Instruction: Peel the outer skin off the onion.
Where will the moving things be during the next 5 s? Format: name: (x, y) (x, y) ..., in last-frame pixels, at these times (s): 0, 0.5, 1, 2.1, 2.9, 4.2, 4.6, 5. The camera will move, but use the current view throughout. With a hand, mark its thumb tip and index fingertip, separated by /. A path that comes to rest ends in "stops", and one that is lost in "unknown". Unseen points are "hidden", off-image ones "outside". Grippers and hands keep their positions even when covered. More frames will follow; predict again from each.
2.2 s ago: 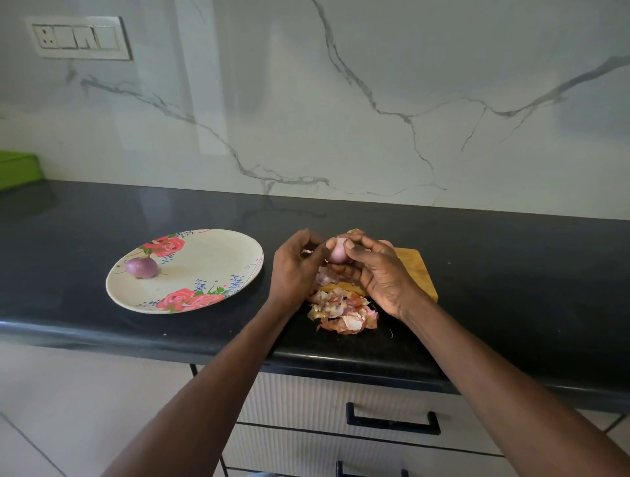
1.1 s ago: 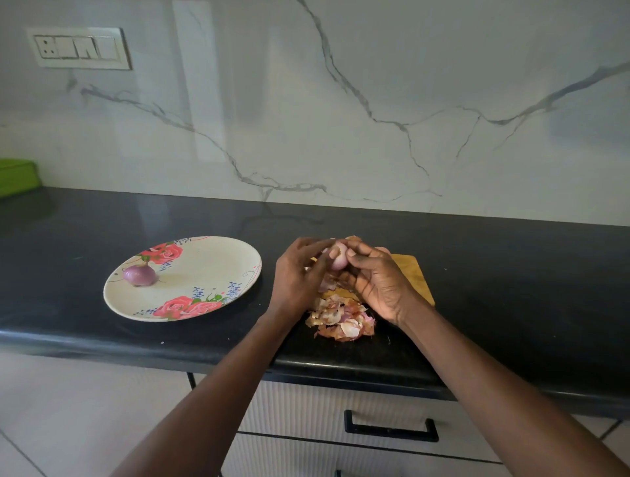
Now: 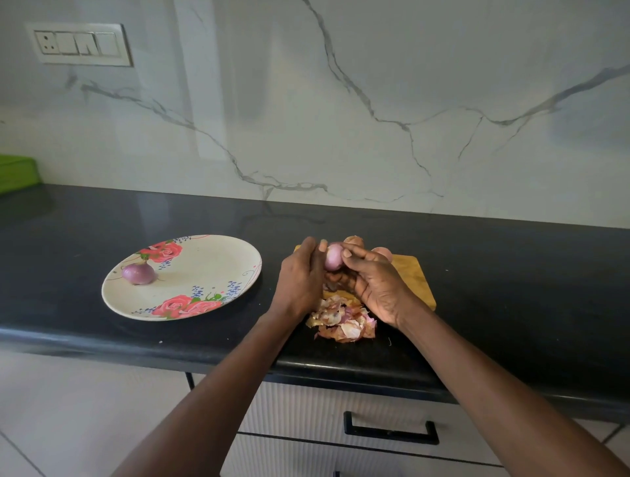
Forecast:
left hand: (324, 243)/(318, 263) (315, 248)/(319, 249) (327, 243)/(330, 237) (321, 244)/(333, 239) (330, 248)/(341, 242) (330, 247)/(338, 244) (326, 237)/(337, 250) (346, 255)/(349, 247)
right hand: (341, 254)/(328, 247) (334, 256)/(336, 247) (343, 256)/(340, 250) (355, 254)/(350, 247) (359, 253)/(356, 250) (364, 252)/(369, 249) (340, 248)/(340, 246) (352, 247)/(346, 255)

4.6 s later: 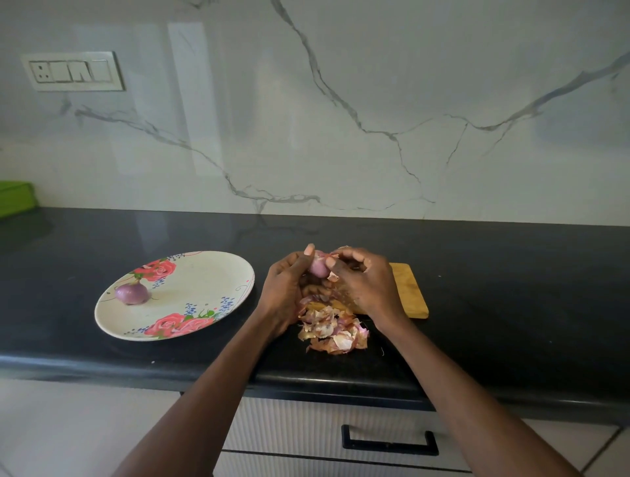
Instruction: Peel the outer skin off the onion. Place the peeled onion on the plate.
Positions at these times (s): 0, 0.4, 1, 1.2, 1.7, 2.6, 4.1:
small purple onion: (319, 265) (322, 267) (314, 264) (314, 266) (323, 267) (321, 261) (137, 261)
left hand: (314, 249)/(326, 261) (335, 266)/(337, 258) (311, 242)/(327, 265) (309, 243)/(326, 273) (319, 248)/(335, 271) (325, 256)/(324, 260) (141, 263)/(123, 254)
right hand: (329, 259)/(329, 257) (342, 257)/(336, 265) (339, 256)/(344, 278) (333, 260)/(331, 256) (343, 253)/(335, 263) (338, 264)/(335, 266) (212, 275)/(206, 271)

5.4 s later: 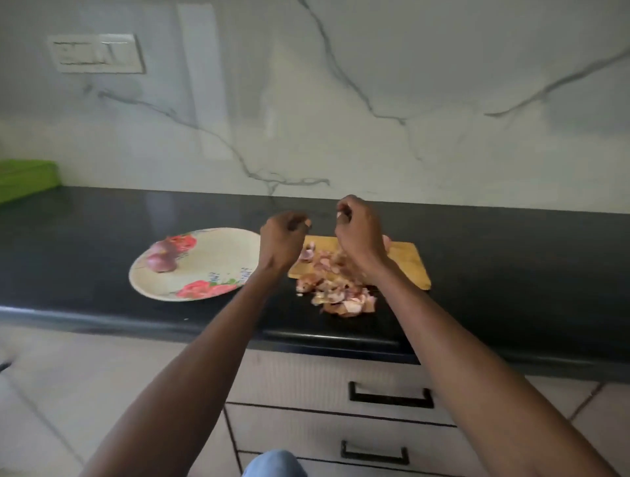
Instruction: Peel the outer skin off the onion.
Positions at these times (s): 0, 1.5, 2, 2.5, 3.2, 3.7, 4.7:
left hand: (306, 224)/(307, 221) (349, 205)/(352, 204) (341, 205)/(340, 205) (349, 206)/(351, 208) (359, 222)/(358, 201) (359, 218)/(358, 209) (353, 206)/(355, 198)
right hand: (345, 215)/(337, 213) (350, 224)/(356, 201) (349, 224)/(357, 203) (352, 225)/(360, 206) (365, 206)/(364, 201) (356, 212)/(357, 206) (355, 216)/(358, 193)

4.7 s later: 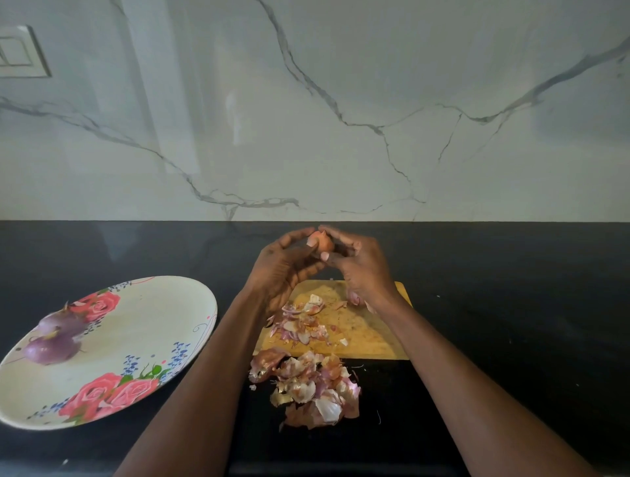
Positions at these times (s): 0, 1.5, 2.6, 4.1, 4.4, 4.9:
left hand: (314, 246)/(317, 234) (307, 240)/(310, 227) (325, 250)/(322, 225) (291, 236)/(301, 249) (290, 245)/(299, 231) (319, 244)/(316, 230)
right hand: (318, 257)/(320, 226) (315, 256)/(322, 223) (331, 235)/(323, 250) (319, 251)/(316, 232) (324, 250)/(320, 228) (326, 242)/(325, 223)

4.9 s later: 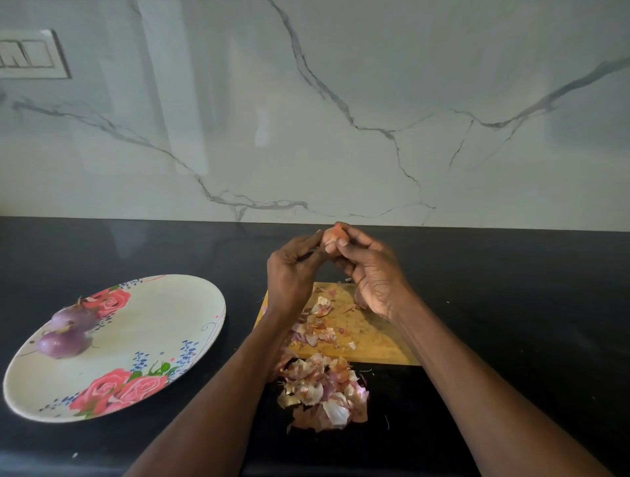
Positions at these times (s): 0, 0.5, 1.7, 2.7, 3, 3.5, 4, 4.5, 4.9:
small brown-skinned onion: (335, 240) (326, 251) (343, 247) (335, 250) (342, 245) (339, 247) (339, 243) (325, 258) (336, 245)
left hand: (329, 246)/(326, 232) (309, 236)/(312, 244) (326, 246)/(331, 234) (320, 248)/(327, 241) (333, 252)/(332, 236) (324, 249)/(327, 239) (326, 243)/(329, 224) (313, 238)/(323, 234) (327, 240)/(336, 235)
right hand: (336, 245)/(335, 226) (331, 250)/(325, 238) (359, 236)/(347, 240) (339, 241)/(338, 231) (348, 236)/(344, 227) (340, 241)/(339, 233) (340, 238)/(338, 229) (315, 260)/(315, 238) (334, 243)/(334, 232)

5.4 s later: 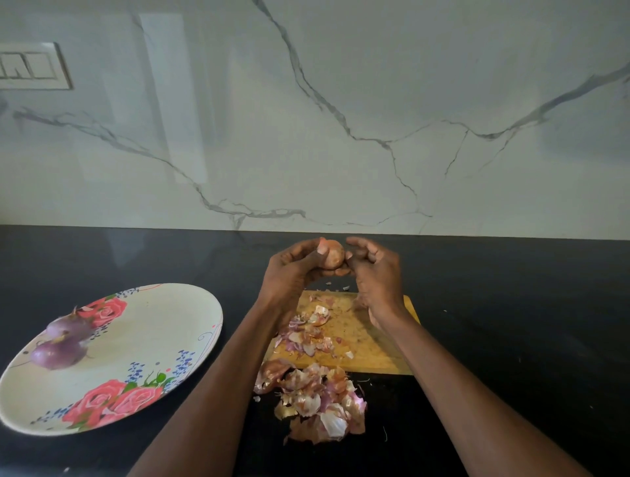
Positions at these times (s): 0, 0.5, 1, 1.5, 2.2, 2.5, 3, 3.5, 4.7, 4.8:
left hand: (324, 250)/(330, 248) (321, 253)/(325, 247) (321, 264)/(329, 260) (323, 258)/(329, 257) (318, 259)/(325, 248) (318, 257)/(324, 246) (314, 258)/(320, 249) (308, 252)/(318, 249) (317, 256)/(322, 246) (316, 255)/(322, 247)
right hand: (348, 252)/(344, 243) (323, 269)/(332, 236) (321, 281)/(332, 255) (325, 275)/(331, 245) (318, 278)/(325, 247) (316, 278)/(326, 245) (316, 279)/(319, 247) (320, 274)/(326, 250) (328, 265)/(326, 246) (329, 264)/(327, 245)

